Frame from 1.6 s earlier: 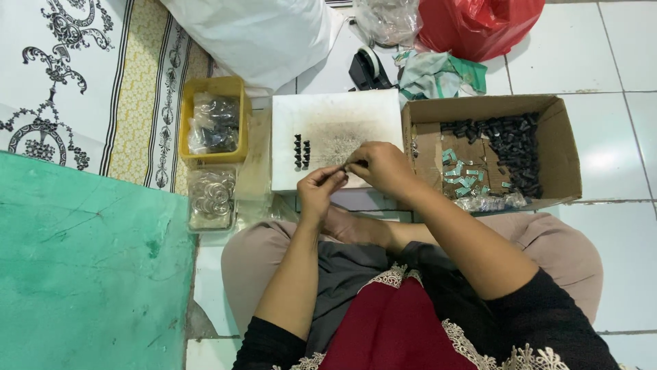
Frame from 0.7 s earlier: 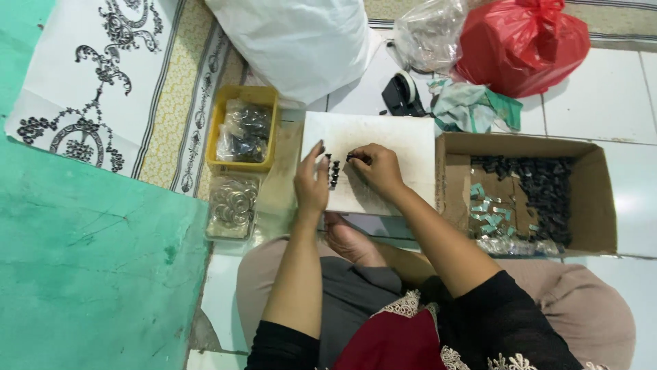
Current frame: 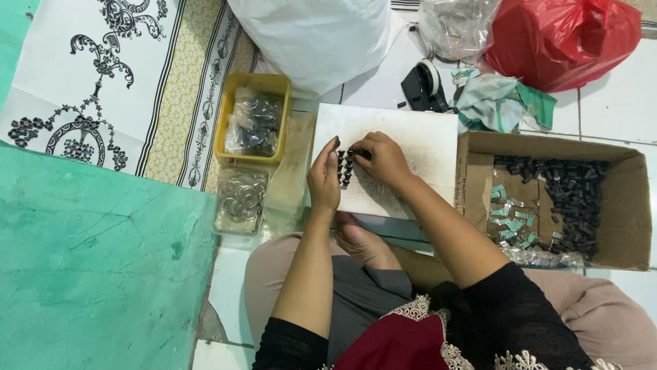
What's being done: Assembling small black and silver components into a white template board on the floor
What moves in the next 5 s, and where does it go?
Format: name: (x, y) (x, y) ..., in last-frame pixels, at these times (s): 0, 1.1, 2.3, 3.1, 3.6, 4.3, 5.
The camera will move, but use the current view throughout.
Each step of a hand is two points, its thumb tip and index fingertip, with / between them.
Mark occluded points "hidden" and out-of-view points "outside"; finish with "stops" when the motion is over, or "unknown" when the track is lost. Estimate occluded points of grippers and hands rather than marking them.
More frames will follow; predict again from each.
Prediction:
small black clip: hidden hidden (525, 184) (513, 203) (479, 220) (412, 258) (405, 244)
left hand: (332, 153)/(337, 138) (470, 226)/(483, 215) (519, 190)/(515, 183) (511, 207)/(514, 196) (477, 225)/(473, 215) (415, 261)/(408, 249) (398, 242)/(395, 230)
right hand: (356, 158)/(355, 149) (564, 203)/(565, 194) (549, 189)/(544, 175) (527, 181)/(526, 176) (479, 220)/(479, 213) (437, 252)/(436, 249) (413, 245)/(413, 244)

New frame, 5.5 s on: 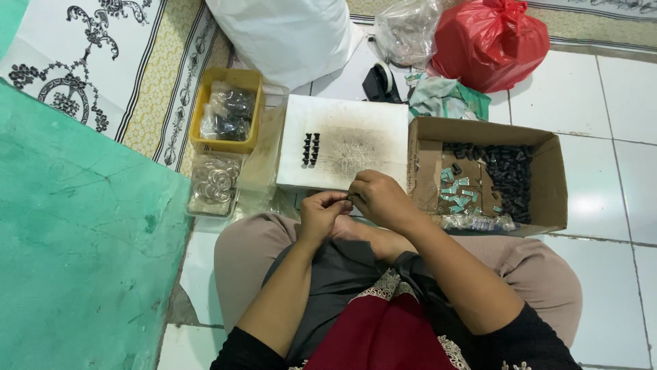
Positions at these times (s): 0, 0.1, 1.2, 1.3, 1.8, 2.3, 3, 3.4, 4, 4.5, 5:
small black clip: (349, 196) (347, 196) (325, 165) (326, 166) (321, 169) stops
small black clip: hidden hidden hidden hidden hidden hidden (485, 195) (480, 184) (444, 210) (391, 220) (368, 205)
left hand: (347, 203)/(348, 195) (346, 200)/(345, 192) (318, 187)/(316, 176) (319, 187)/(318, 177) (335, 189)/(339, 183) (426, 214)/(435, 202) (475, 202)/(478, 193) (472, 191)/(470, 178) (428, 212)/(429, 206) (381, 221)/(379, 216) (359, 208)/(356, 200)
right hand: (354, 196)/(356, 197) (353, 194)/(352, 193) (325, 170)/(328, 164) (324, 171)/(329, 164) (391, 179)/(391, 166) (518, 195)/(519, 188) (507, 185)/(499, 181) (476, 178)/(478, 173) (427, 211)/(427, 202) (385, 217)/(386, 213) (378, 198)/(378, 196)

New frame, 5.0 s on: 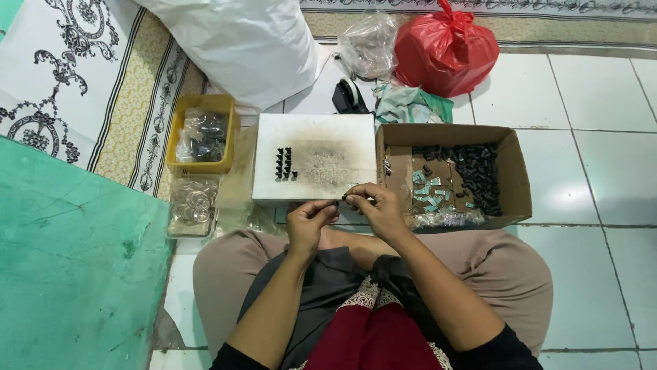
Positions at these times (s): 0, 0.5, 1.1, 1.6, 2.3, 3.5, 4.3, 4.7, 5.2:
small black clip: (337, 202) (332, 198) (318, 189) (309, 176) (296, 166) stops
left hand: (333, 208)/(331, 202) (330, 203)/(327, 197) (316, 194)/(316, 189) (303, 187)/(302, 186) (303, 187)/(299, 180) (385, 219)/(389, 209) (455, 198)/(456, 194) (452, 189)/(450, 183) (450, 180)/(442, 178)
right hand: (348, 196)/(349, 194) (335, 195)/(336, 192) (321, 193)/(321, 184) (312, 176)/(313, 172) (302, 166)/(300, 163) (486, 179)/(488, 173) (483, 187)/(476, 187) (480, 173)/(480, 174) (472, 191)/(468, 195)

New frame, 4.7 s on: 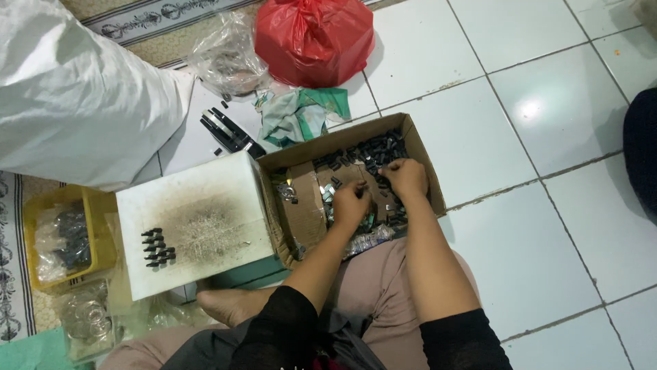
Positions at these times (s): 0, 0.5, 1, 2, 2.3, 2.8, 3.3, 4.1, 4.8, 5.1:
small black clip: (360, 190) (348, 196) (249, 242) (224, 264) (206, 274) (196, 276) (190, 269) (173, 246) stops
left hand: (367, 192)/(364, 185) (350, 195)/(346, 190) (245, 244)/(247, 236) (224, 262)/(228, 255) (217, 263)/(222, 255) (213, 261)/(215, 256) (203, 261)/(206, 255) (191, 264)/(194, 259) stops
right hand: (385, 171)/(387, 169) (392, 184)/(389, 189) (392, 181)/(392, 185) (236, 264)/(236, 257) (205, 274)/(206, 271) (192, 279)/(201, 275) (194, 267)/(190, 263) (187, 239)/(184, 235) (180, 241)/(177, 235) (185, 239)/(179, 232)

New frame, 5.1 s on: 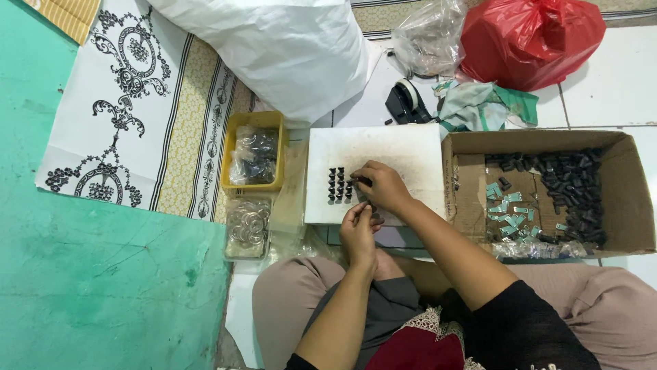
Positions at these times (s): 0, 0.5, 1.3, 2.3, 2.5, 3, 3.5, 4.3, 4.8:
small black clip: hidden hidden hidden (541, 199) (525, 198) (494, 208) (429, 229) (429, 231) (414, 229)
left hand: (369, 208)/(367, 203) (401, 220)/(400, 211) (516, 233)/(519, 226) (539, 203)/(535, 198) (529, 203)/(521, 197) (490, 217)/(480, 205) (426, 234)/(422, 224) (428, 238)/(422, 227) (406, 231)/(401, 221)
right hand: (357, 185)/(354, 176) (467, 186)/(462, 175) (567, 214)/(564, 217) (567, 207)/(557, 202) (560, 207)/(554, 212) (562, 208)/(555, 214) (566, 209)/(564, 213) (528, 194)/(534, 186) (422, 227)/(424, 215)

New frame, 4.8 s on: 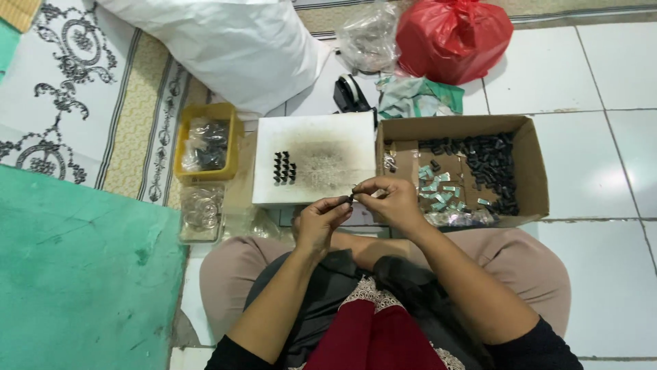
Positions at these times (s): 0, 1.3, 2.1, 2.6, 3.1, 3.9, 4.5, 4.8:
small black clip: (349, 199) (317, 195) (303, 158) (296, 159) stops
small black clip: hidden hidden hidden hidden hidden (452, 197) (454, 178) (440, 179)
left hand: (348, 206)/(345, 199) (320, 199)/(318, 197) (321, 190)/(317, 184) (320, 191)/(319, 183) (332, 199)/(329, 187) (456, 200)/(463, 192) (453, 174)/(451, 182) (442, 171)/(437, 173)
right hand: (355, 197)/(356, 187) (319, 196)/(318, 190) (308, 162)/(307, 155) (304, 164)/(301, 157) (373, 158)/(369, 149) (489, 182)/(488, 185) (462, 179)/(461, 176) (470, 182)/(467, 179)

